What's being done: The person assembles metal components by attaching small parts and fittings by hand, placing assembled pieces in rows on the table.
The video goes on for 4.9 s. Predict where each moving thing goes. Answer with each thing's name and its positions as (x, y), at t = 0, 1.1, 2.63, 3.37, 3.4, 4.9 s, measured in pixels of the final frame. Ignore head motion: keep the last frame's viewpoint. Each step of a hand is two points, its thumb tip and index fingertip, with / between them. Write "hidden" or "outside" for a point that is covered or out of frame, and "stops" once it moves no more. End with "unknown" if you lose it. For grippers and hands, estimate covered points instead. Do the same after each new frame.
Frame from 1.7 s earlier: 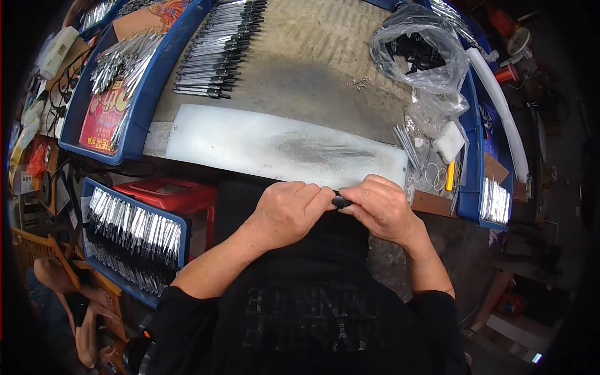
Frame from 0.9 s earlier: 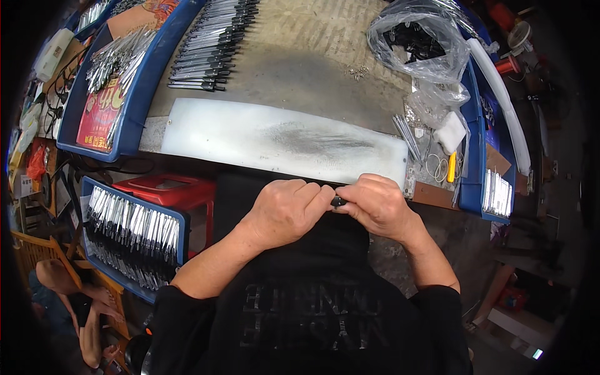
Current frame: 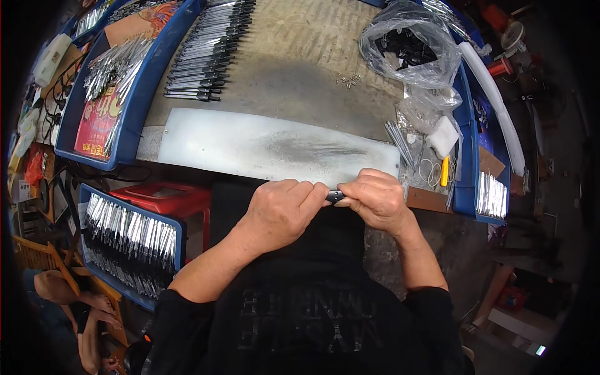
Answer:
pair of silver pens with black grips: (331, 196) (334, 187) (334, 179) (336, 184) (336, 184) (326, 150)
left hand: (324, 201)/(316, 193) (326, 189)/(319, 183) (326, 185)/(322, 173) (328, 186)/(323, 181) (328, 187)/(323, 182) (318, 157)/(310, 151)
right hand: (338, 199)/(344, 187) (337, 194)/(345, 181) (341, 185)/(346, 173) (341, 192)/(345, 177) (342, 194)/(345, 178) (364, 97)/(364, 91)

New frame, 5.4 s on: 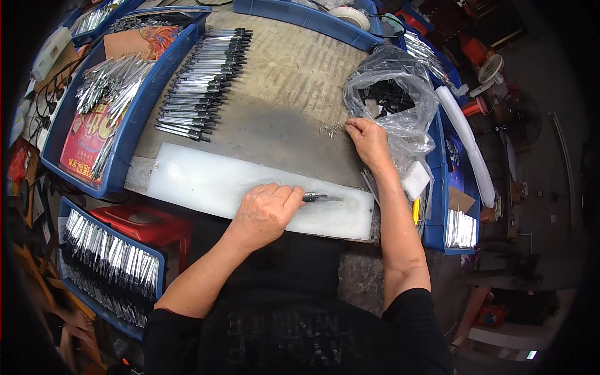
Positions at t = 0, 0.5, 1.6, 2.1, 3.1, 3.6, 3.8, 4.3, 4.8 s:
right hand: (348, 125)/(348, 121) (344, 122)/(347, 122) (317, 191)/(318, 190) (316, 194)/(317, 192) (317, 194)/(316, 190) (312, 189)/(313, 196) (310, 191)/(310, 196) (308, 191)/(311, 198) (325, 172)/(326, 175)

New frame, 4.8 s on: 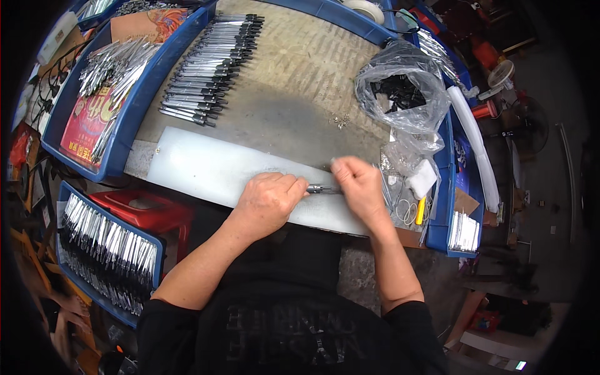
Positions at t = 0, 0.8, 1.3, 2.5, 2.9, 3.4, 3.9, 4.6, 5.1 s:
pair of silver pens with black grips: (312, 189) (314, 189) hidden (314, 188) (314, 188) (316, 187) (312, 191) (311, 198) (313, 202)
right hand: (333, 164)/(334, 167) (337, 122)/(337, 121) (334, 120)/(334, 121) (325, 190)/(332, 189) (324, 189)/(331, 187) (328, 185)/(333, 180) (315, 187)/(314, 188) (316, 193)/(319, 199) (316, 198)/(320, 200)

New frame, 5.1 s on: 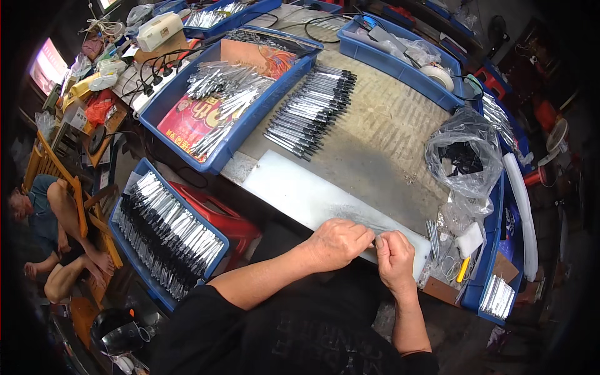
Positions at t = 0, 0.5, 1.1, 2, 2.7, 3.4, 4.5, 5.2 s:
pair of silver pens with black grips: (374, 240) (365, 233) (309, 132) (310, 127) hidden hidden hidden hidden
left hand: (367, 240)/(365, 238) (359, 236)/(358, 230) (306, 138)/(306, 131) (304, 125)/(316, 118) (305, 133)/(309, 121) (213, 129)/(209, 131) (356, 243)/(355, 235) (352, 235)/(349, 229)
right hand: (377, 237)/(380, 240) (370, 232)/(373, 227) (368, 237)/(372, 225) (370, 236)/(371, 227) (372, 236)/(372, 228) (373, 234)/(372, 229) (346, 262)/(346, 259) (371, 261)/(367, 259)

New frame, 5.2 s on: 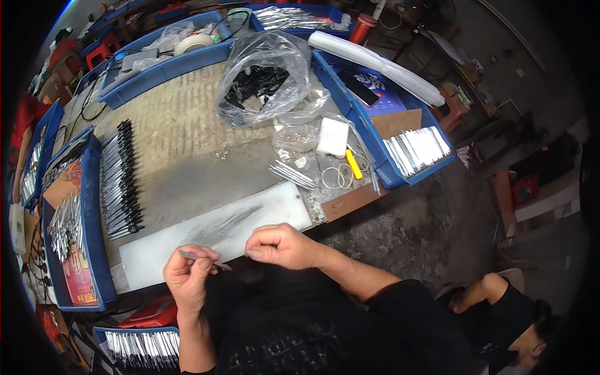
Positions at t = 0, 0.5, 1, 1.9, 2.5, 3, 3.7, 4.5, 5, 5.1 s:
silver pen barrel: (203, 260) (196, 256) (205, 260) (217, 263) (247, 251) (241, 245) (245, 245) stops
silver pen barrel: hidden hidden hidden (295, 177) (264, 231) (246, 244) (249, 242) stops
left hand: (207, 257)/(203, 253) (196, 253)/(190, 244) (206, 258)/(201, 249) (221, 261)/(216, 253) (245, 243)/(244, 231) (240, 240)/(243, 235) (247, 242)/(247, 234) unknown
right hand: (249, 255)/(250, 253) (323, 171)/(318, 172) (308, 171)/(308, 170) (310, 186)/(309, 178) (283, 242)/(278, 238) (261, 260)/(259, 254) (258, 254)/(257, 250) stops

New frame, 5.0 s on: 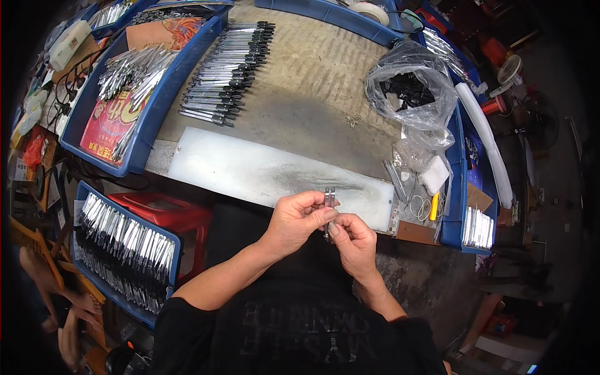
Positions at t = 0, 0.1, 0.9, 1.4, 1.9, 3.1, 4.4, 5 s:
silver pen barrel: (327, 211) (327, 211) (326, 212) (332, 223) (334, 215) (326, 185) (327, 185) (328, 202)
silver pen barrel: (332, 211) (332, 211) (330, 212) (333, 226) (336, 219) (327, 188) (327, 189) (328, 206)
black pen grips: hidden hidden hidden hidden hidden hidden (366, 171) (352, 207)
left hand: (333, 211)/(336, 204) (333, 211)/(336, 204) (333, 211)/(334, 213) (332, 237)/(323, 235) (333, 226)/(328, 223) (323, 190)/(315, 186) (323, 191)/(318, 184) (325, 208)/(319, 201)
right hand: (330, 224)/(329, 224) (330, 224)/(329, 224) (325, 225)/(324, 225) (341, 217)/(342, 217) (341, 206)/(344, 213) (400, 107)/(399, 108) (361, 179)/(362, 163) (346, 213)/(349, 196)

